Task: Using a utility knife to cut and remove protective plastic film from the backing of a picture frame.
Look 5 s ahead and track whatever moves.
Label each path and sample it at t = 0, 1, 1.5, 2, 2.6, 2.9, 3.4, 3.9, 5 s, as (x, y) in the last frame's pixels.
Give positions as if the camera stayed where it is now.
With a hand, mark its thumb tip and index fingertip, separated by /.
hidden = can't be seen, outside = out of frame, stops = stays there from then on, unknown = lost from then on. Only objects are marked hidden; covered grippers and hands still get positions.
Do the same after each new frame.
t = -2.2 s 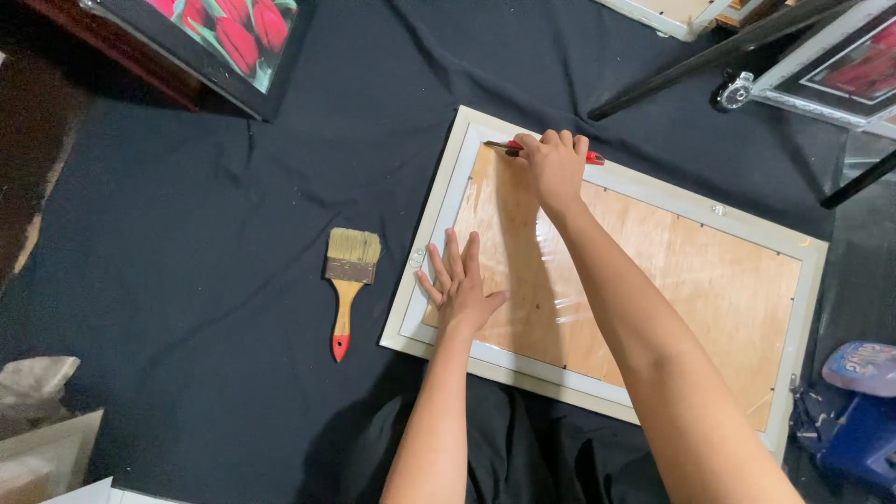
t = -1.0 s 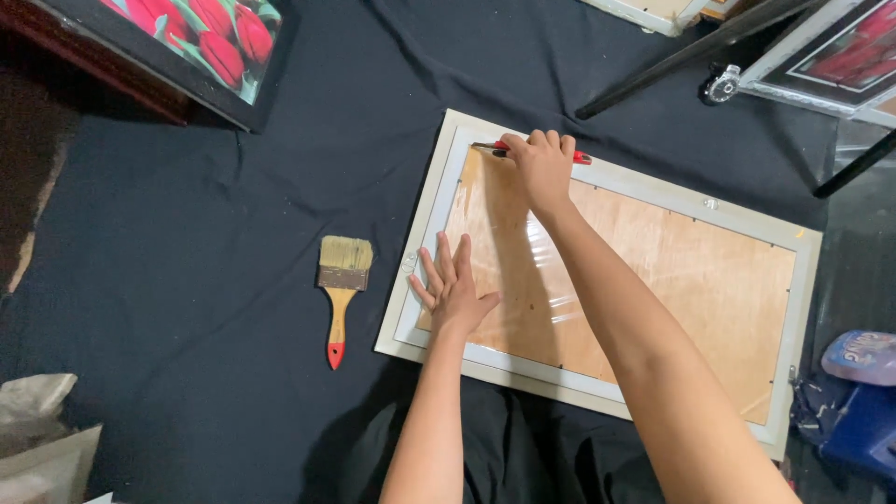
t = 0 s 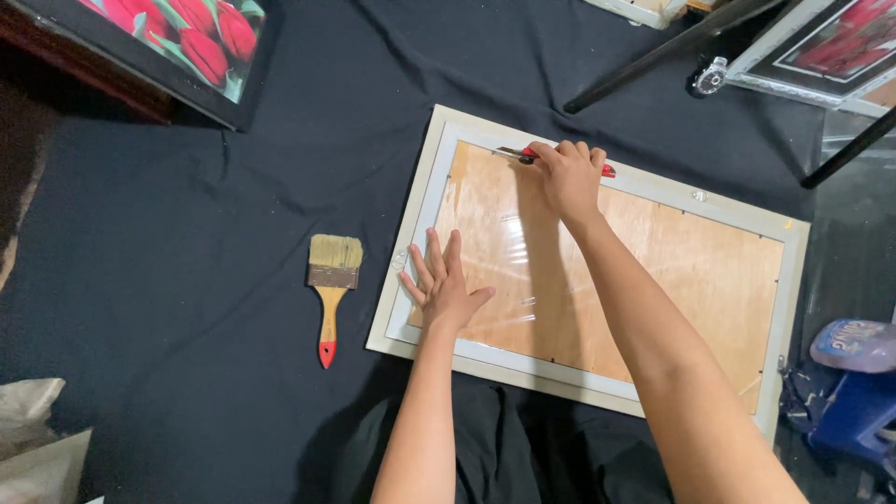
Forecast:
red utility knife: (556, 161) (560, 159) (551, 155) (566, 158) (585, 163) (600, 168) (564, 161) (597, 170) (558, 160)
right hand: (538, 159)/(532, 153) (538, 157)/(531, 151) (528, 155)/(523, 147) (543, 158)/(536, 151) (561, 165)/(554, 158) (575, 168)/(569, 159) (541, 161)/(534, 151) (574, 171)/(567, 165) (535, 161)/(527, 151)

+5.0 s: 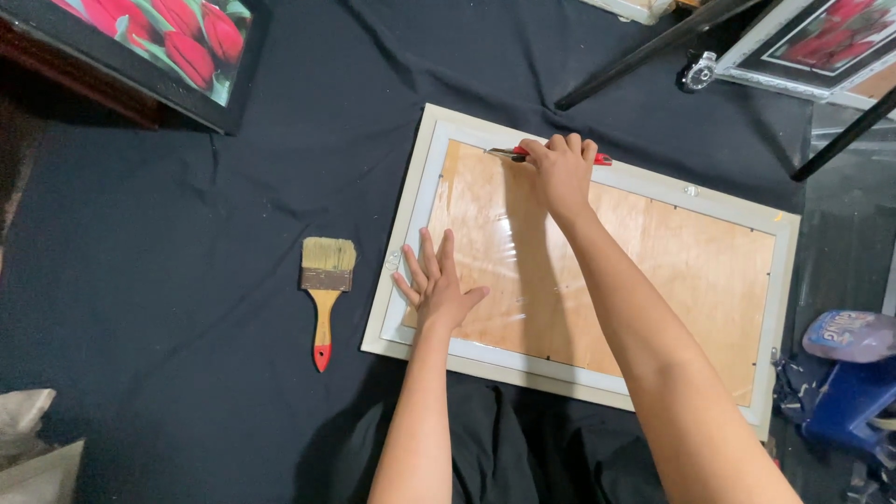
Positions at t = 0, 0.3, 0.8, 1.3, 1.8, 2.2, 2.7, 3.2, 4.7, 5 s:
red utility knife: (552, 155) (569, 161) (612, 177) (634, 182) (604, 169) (521, 146) (598, 206) (603, 309) (609, 309) (638, 308)
left hand: (483, 291)/(445, 234) (482, 292)/(444, 235) (482, 292)/(444, 235) (482, 290)/(444, 235) (484, 287)/(445, 232) (481, 282)/(453, 233) (483, 282)/(450, 233) (499, 209)/(475, 174) (541, 228)/(535, 191) (575, 241)/(559, 204)
right hand: (529, 157)/(520, 147) (545, 162)/(537, 154) (591, 178)/(582, 170) (609, 182)/(602, 177) (581, 169)/(575, 155) (501, 148)/(493, 138) (587, 207)/(588, 193) (590, 303)/(605, 277) (594, 302)/(604, 280) (620, 301)/(624, 293)

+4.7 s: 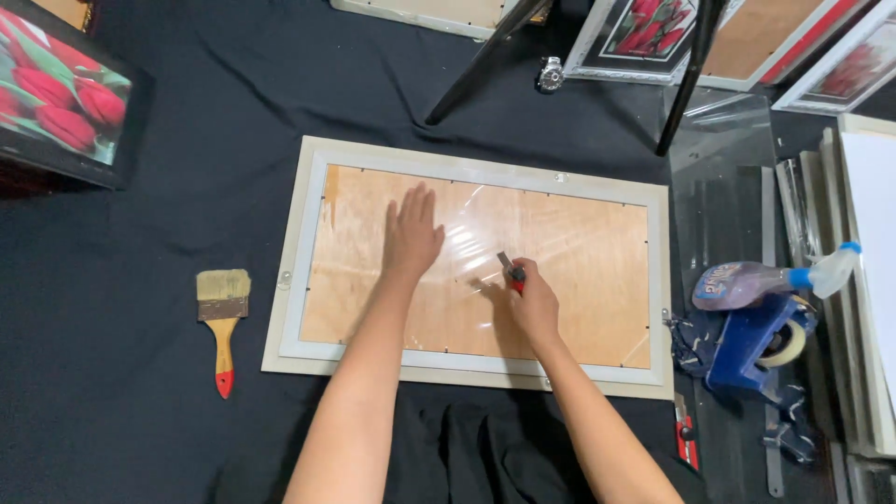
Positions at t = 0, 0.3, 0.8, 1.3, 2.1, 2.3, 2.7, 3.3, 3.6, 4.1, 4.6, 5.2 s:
red utility knife: (521, 288) (550, 283) (506, 183) (502, 177) (508, 179) (510, 179) (507, 176) (511, 178) (518, 170) (523, 175) (520, 175) (539, 175)
left hand: (441, 225)/(431, 193) (475, 232)/(456, 201) stops
right hand: (505, 284)/(512, 263) (530, 280)/(537, 272) (488, 184)/(481, 176) (487, 183)/(476, 174) (493, 186)/(483, 176) (495, 183)/(486, 172) (493, 174)/(482, 169) (493, 177)/(485, 175) (504, 170)/(494, 167) (509, 175)/(501, 173) (503, 175)/(496, 171) (524, 178)/(513, 174)

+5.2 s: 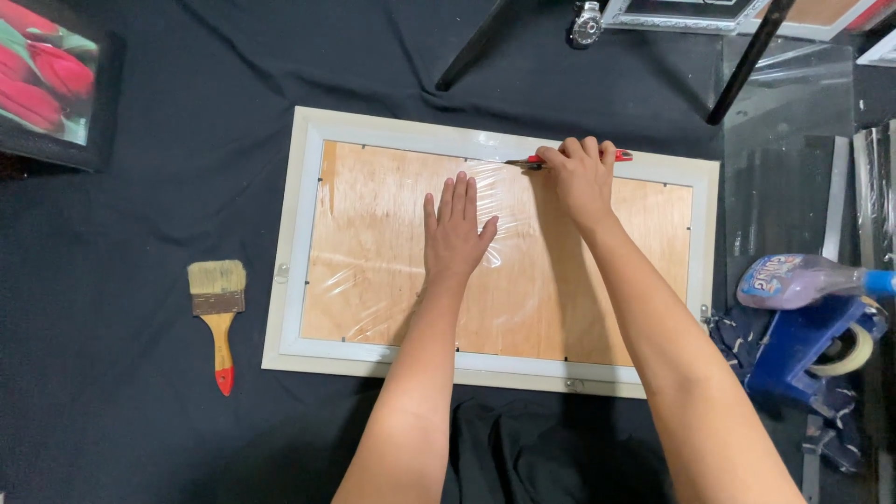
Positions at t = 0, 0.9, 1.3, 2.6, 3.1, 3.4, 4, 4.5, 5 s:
red utility knife: (568, 160) (623, 196) (639, 330) (608, 318) (619, 252) (609, 191) (601, 171) (599, 168) (607, 170)
left hand: (495, 219)/(473, 184) (494, 220)/(472, 185) (493, 234)/(471, 194) (546, 302)/(522, 269) (541, 286)/(523, 250) stops
right hand: (552, 163)/(539, 158) (609, 198)/(609, 186) (636, 332)/(631, 311) (616, 306)/(616, 294) (609, 252)/(608, 240) (587, 192)/(586, 183) (580, 171)/(572, 166) (582, 178)/(571, 167) (590, 177)/(578, 168)

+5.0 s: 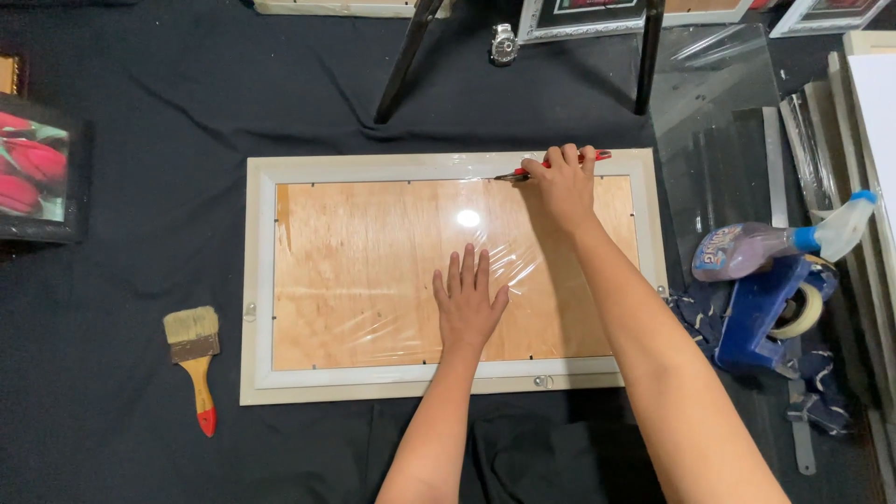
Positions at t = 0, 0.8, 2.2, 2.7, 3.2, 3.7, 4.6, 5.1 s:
red utility knife: (553, 167) (563, 165) (577, 167) (604, 166) (559, 166) (582, 167) (569, 169) (569, 171)
right hand: (539, 176)/(525, 170) (544, 166)/(536, 166) (558, 170)/(547, 168) (588, 168)/(572, 166) (540, 169)/(530, 167) (564, 168)/(551, 169) (548, 171)/(542, 170) (549, 170)/(542, 171)

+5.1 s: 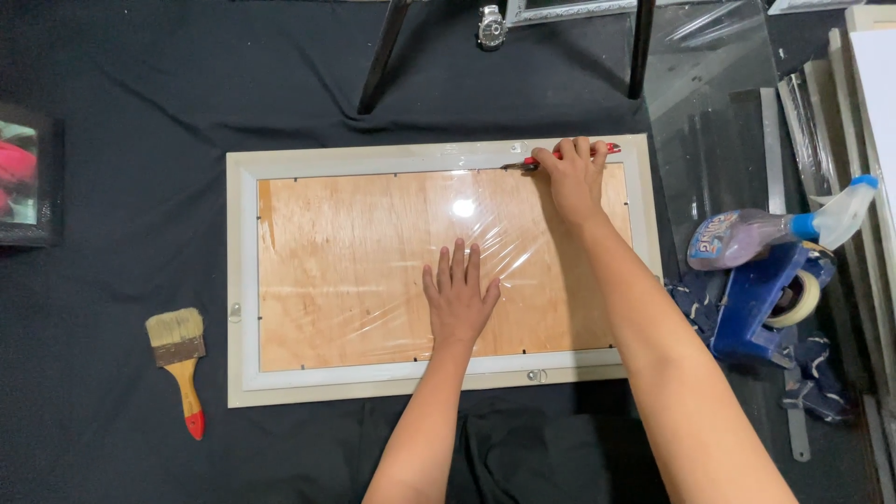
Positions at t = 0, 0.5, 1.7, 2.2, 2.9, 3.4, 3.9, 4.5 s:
red utility knife: (561, 157) (569, 156) (605, 150) (632, 147) (619, 150) (643, 146) (628, 150) (631, 148)
right hand: (541, 157)/(534, 158) (545, 159)/(542, 159) (586, 154)/(572, 153) (611, 148)/(601, 149) (603, 152)/(590, 150) (621, 145)/(614, 146) (609, 150)/(598, 151) (607, 149)/(603, 150)

